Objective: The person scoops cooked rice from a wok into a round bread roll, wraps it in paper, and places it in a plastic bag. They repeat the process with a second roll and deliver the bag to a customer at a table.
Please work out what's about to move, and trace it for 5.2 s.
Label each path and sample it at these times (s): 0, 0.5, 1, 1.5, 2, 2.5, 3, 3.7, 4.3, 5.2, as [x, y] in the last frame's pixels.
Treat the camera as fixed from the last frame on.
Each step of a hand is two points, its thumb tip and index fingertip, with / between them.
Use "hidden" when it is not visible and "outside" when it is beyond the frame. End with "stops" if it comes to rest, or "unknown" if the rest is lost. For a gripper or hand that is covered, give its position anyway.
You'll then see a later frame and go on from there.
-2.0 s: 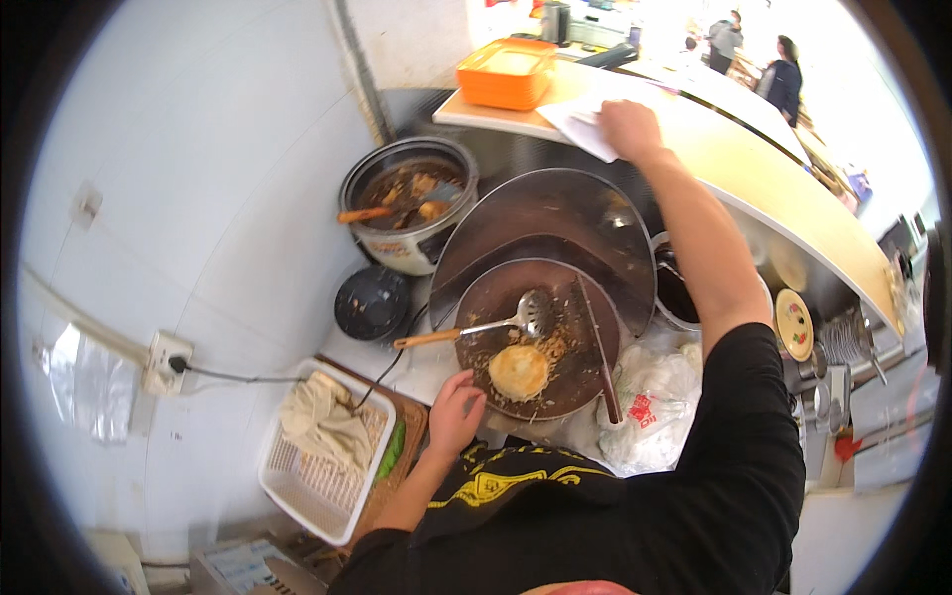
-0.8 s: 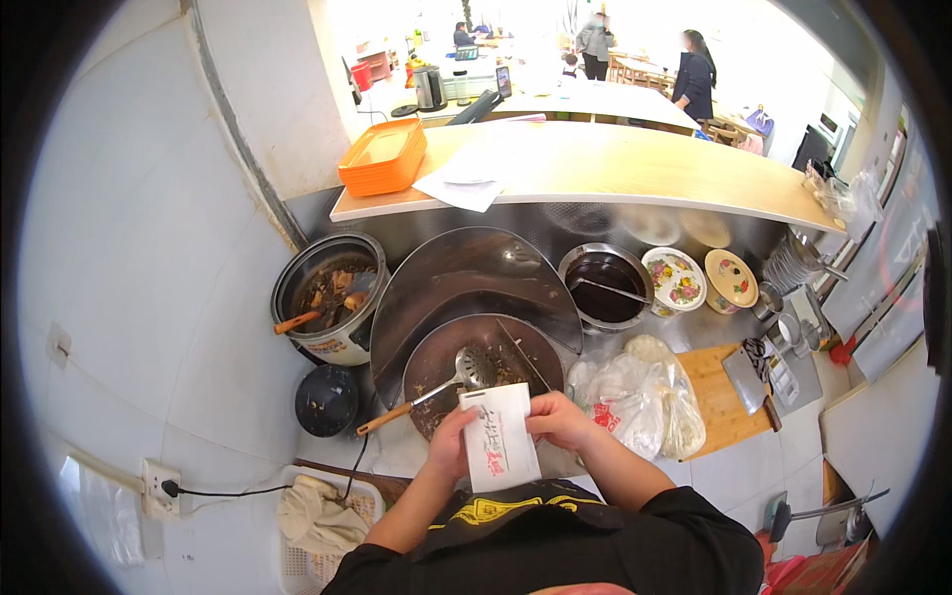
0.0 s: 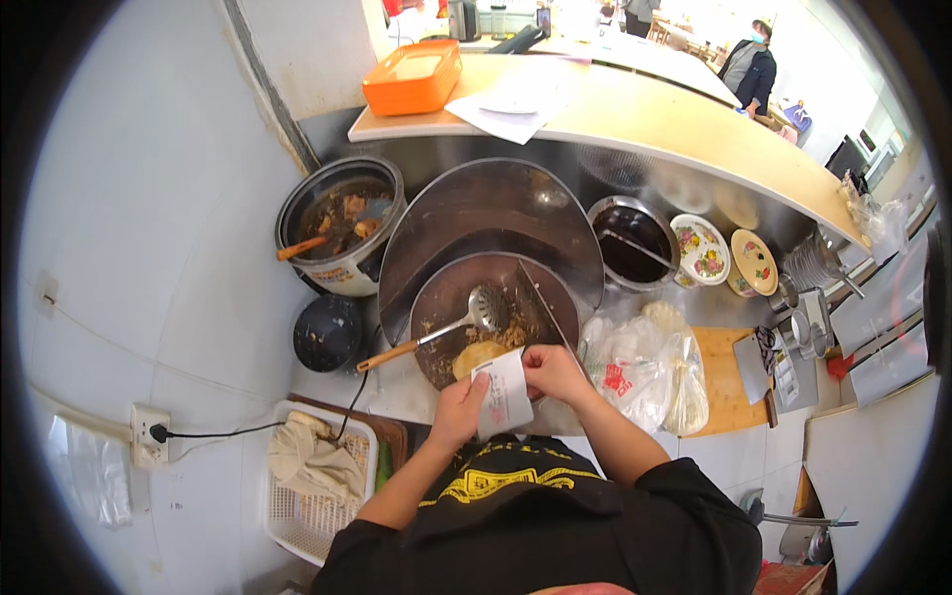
white printed paper sleeve: [501, 393] [482, 425] [470, 404] [472, 405] [461, 406] [458, 380] [470, 380] [492, 404] [429, 415] [478, 399]
round filled bread roll: [480, 360] [480, 360] [480, 360] [480, 360] [469, 352] [480, 341] [490, 366] [487, 378] [408, 401] [454, 390]
cleaver with dark wooden handle: [543, 308] [543, 308] [543, 308] [543, 308] [543, 308] [543, 308] [543, 308] [543, 308] [529, 359] [490, 371]
left hand: [481, 377]/[494, 380] [478, 397]/[493, 393] [447, 384]/[469, 377] [446, 380]/[467, 372] [429, 381]/[450, 374] [421, 353]/[441, 349] [438, 340]/[466, 342] [477, 393]/[473, 371] [400, 421]/[391, 411] [462, 395]/[444, 403]
right hand: [517, 366]/[521, 375] [481, 418]/[505, 430] [476, 389]/[470, 404] [517, 359]/[513, 368] [475, 349]/[495, 346] [499, 342]/[509, 327] [493, 372]/[499, 355] [507, 366]/[517, 331] [585, 389]/[599, 387] [548, 399]/[560, 392]

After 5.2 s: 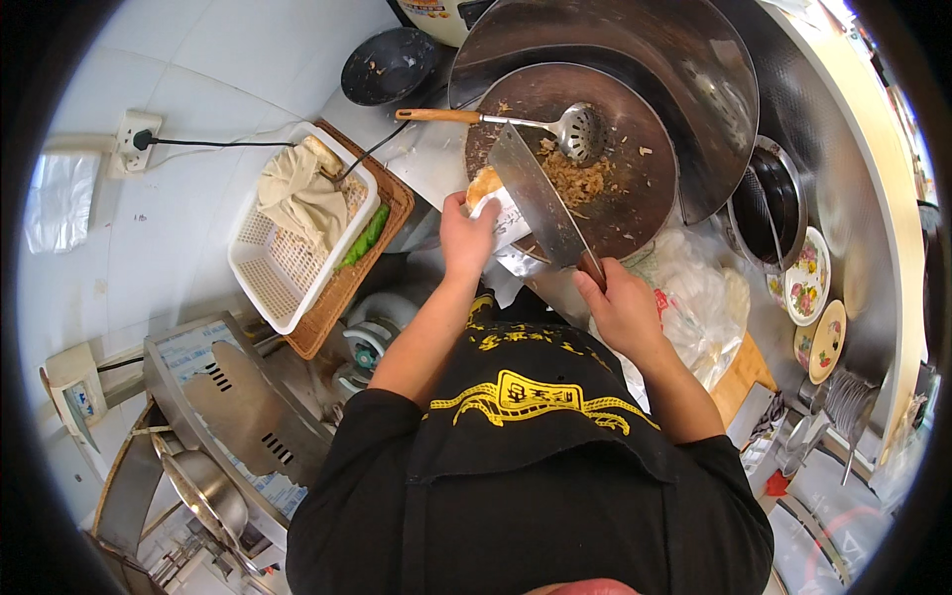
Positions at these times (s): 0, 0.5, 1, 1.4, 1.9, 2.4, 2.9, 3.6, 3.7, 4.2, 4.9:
cleaver with dark wooden handle: [538, 198] [530, 195] [527, 196] [511, 185] [512, 190] [505, 187] [537, 243] [640, 173] [629, 171] [597, 193] [597, 193]
left hand: [494, 203]/[470, 199] [497, 199]/[487, 179] [495, 199]/[490, 181] [495, 200]/[491, 182] [496, 202]/[492, 185] [495, 202]/[491, 185] [493, 198]/[489, 182] [483, 191]/[453, 165] [454, 192]/[427, 168] [86, 216]/[86, 241] [73, 268]/[90, 253]
right hand: [579, 276]/[595, 277] [573, 276]/[594, 281] [574, 270]/[599, 283] [561, 261]/[588, 270] [553, 264]/[580, 273] [544, 271]/[570, 276] [581, 324]/[607, 323] [641, 236]/[655, 244] [639, 232]/[652, 234] [681, 197]/[676, 226] [598, 212]/[607, 227]

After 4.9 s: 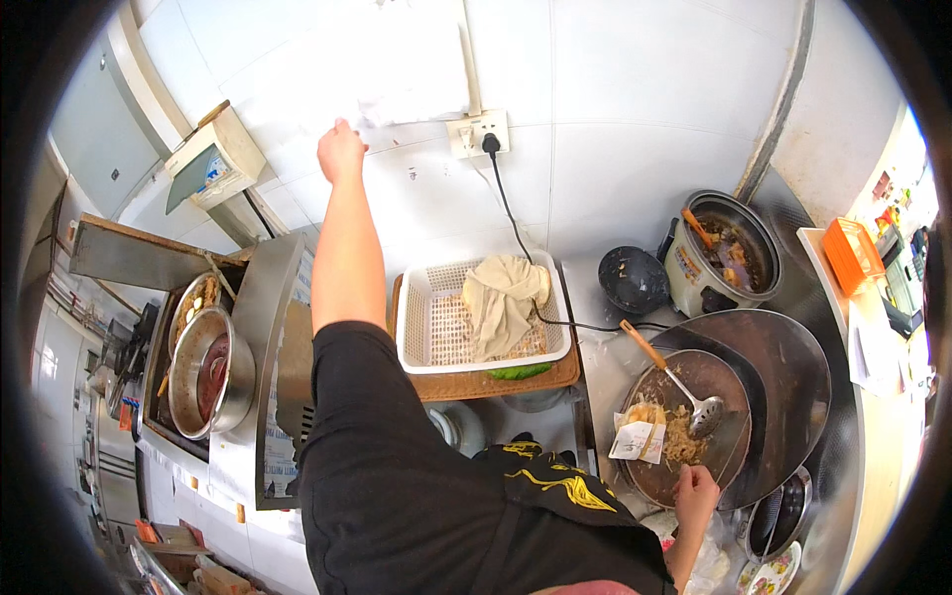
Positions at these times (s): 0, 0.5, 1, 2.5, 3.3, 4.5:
clear plastic bag: [384, 89] [417, 68] [411, 70] [612, 425] [653, 426] [721, 436]
clear plastic bag: hidden hidden hidden [584, 404] [539, 292] hidden
left hand: [339, 116]/[354, 129] [379, 90]/[365, 100] [372, 77]/[372, 95] [586, 412]/[585, 377] [544, 258]/[534, 245] [693, 395]/[683, 380]
right hand: [687, 468]/[683, 480] [679, 479]/[680, 484] [662, 473]/[664, 476] [637, 419]/[635, 427] [668, 432]/[655, 444] [747, 499]/[757, 503]

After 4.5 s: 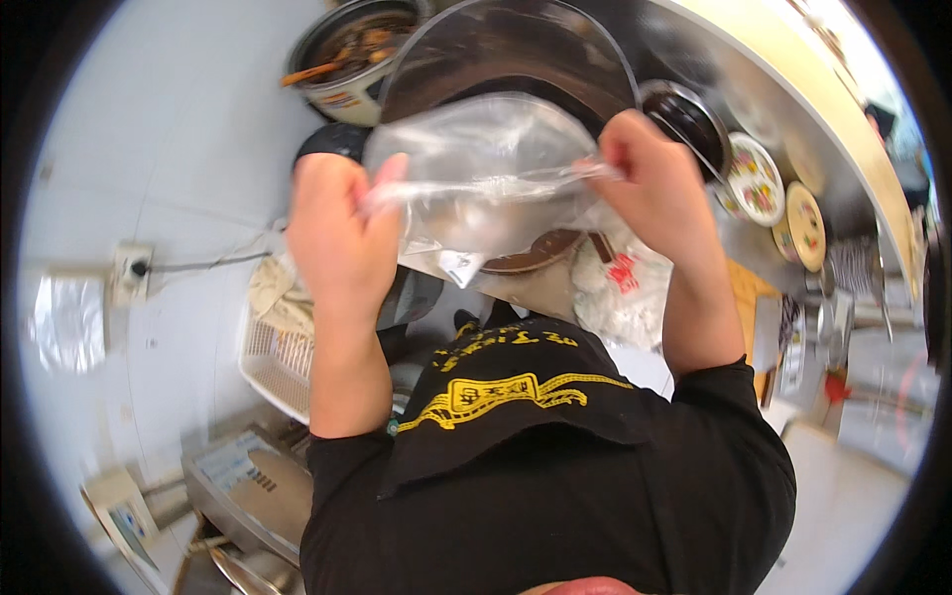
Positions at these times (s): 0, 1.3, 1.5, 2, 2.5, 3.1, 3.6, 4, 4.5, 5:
white printed paper sleeve: [461, 265] [468, 240] [465, 247] [468, 248] [455, 236] [474, 194] [468, 204] [466, 223] [636, 298] [713, 342]
round filled bread roll: hidden [449, 224] [455, 226] [459, 228] [448, 215] [484, 174] [484, 186] [481, 195] [637, 255] [701, 304]
clear plastic bag: [483, 176] [733, 301] stops
left hand: [404, 191]/[377, 197] [445, 266]/[439, 268] [456, 256]/[449, 257] [448, 252]/[447, 252] [434, 243]/[434, 234] [451, 189]/[473, 167] [457, 194]/[477, 176] [466, 214]/[473, 198] [591, 235]/[596, 196] [726, 263]/[725, 247]
right hand: [603, 180]/[620, 170] [514, 241]/[516, 231] [484, 225]/[496, 217] [480, 234]/[487, 226] [475, 220]/[480, 206] [527, 171]/[497, 161] [513, 180]/[507, 172] [470, 225]/[507, 201] [624, 281]/[642, 273] [697, 321]/[690, 320]

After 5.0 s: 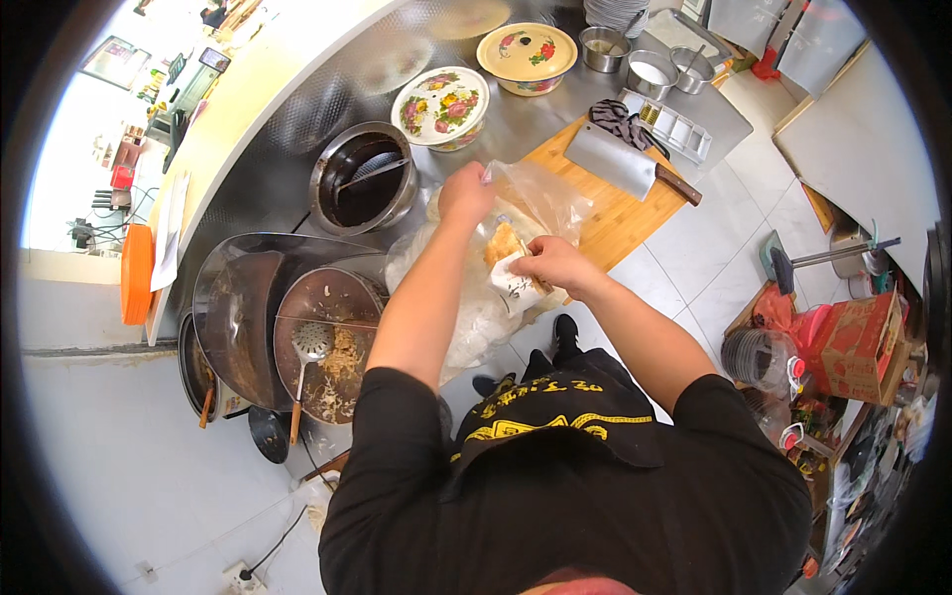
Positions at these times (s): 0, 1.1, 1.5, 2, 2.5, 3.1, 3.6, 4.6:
white printed paper sleeve: [519, 280] [468, 246] [437, 220] [375, 258] [390, 299] [415, 268] outside outside
round filled bread roll: [506, 248] [459, 216] [450, 195] [366, 229] [380, 276] [403, 251] outside outside
clear plastic bag: [533, 199] [427, 245] [433, 255] [393, 243] [399, 292] [384, 288] outside outside
left hand: [494, 188]/[480, 179] [435, 293]/[435, 286] [484, 363]/[486, 350] [366, 254]/[379, 233] [351, 291]/[385, 254] [368, 273]/[399, 240] [440, 163]/[462, 141] [457, 316]/[466, 301]
right hand: [513, 266]/[521, 264] [473, 220]/[460, 226] [449, 210]/[447, 211] [370, 258]/[389, 226] [381, 222]/[376, 190] [410, 279]/[413, 271] outside outside

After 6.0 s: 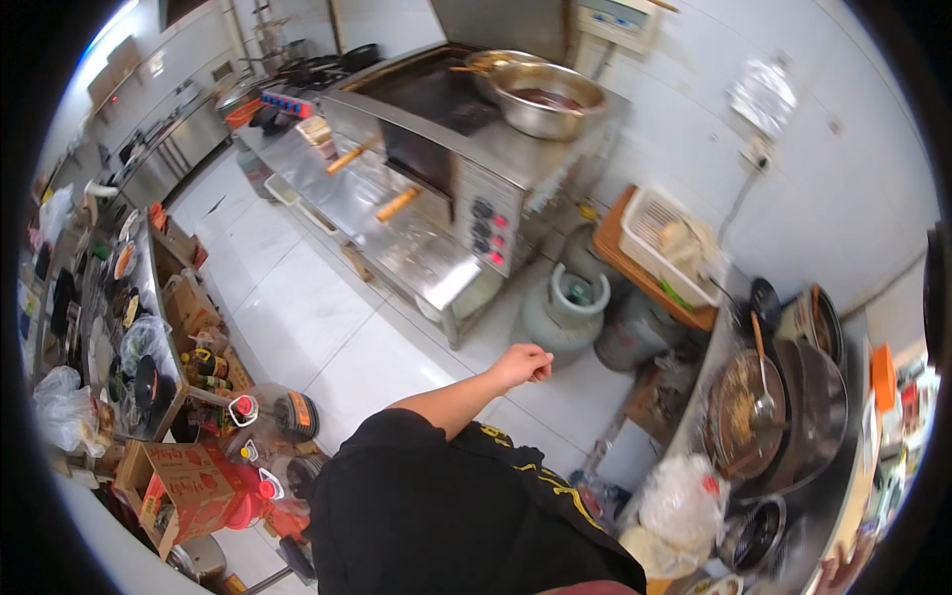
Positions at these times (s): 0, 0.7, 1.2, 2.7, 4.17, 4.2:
oven drawer with wire rack and wooden handle: [416, 193] [422, 199] [370, 252] [409, 213] hidden hidden
round golden bread roll: hidden hidden [404, 237] [500, 305] [728, 333] [729, 332]
left hand: [550, 354]/[547, 367] [419, 223]/[410, 225] [318, 323]/[309, 326] [448, 286]/[464, 282] [729, 320]/[733, 312] [731, 319]/[735, 313]
right hand: [838, 562]/[837, 556] [534, 351]/[540, 362] [469, 274]/[475, 285] [521, 305]/[525, 293] [866, 432]/[865, 441] [868, 432]/[867, 440]

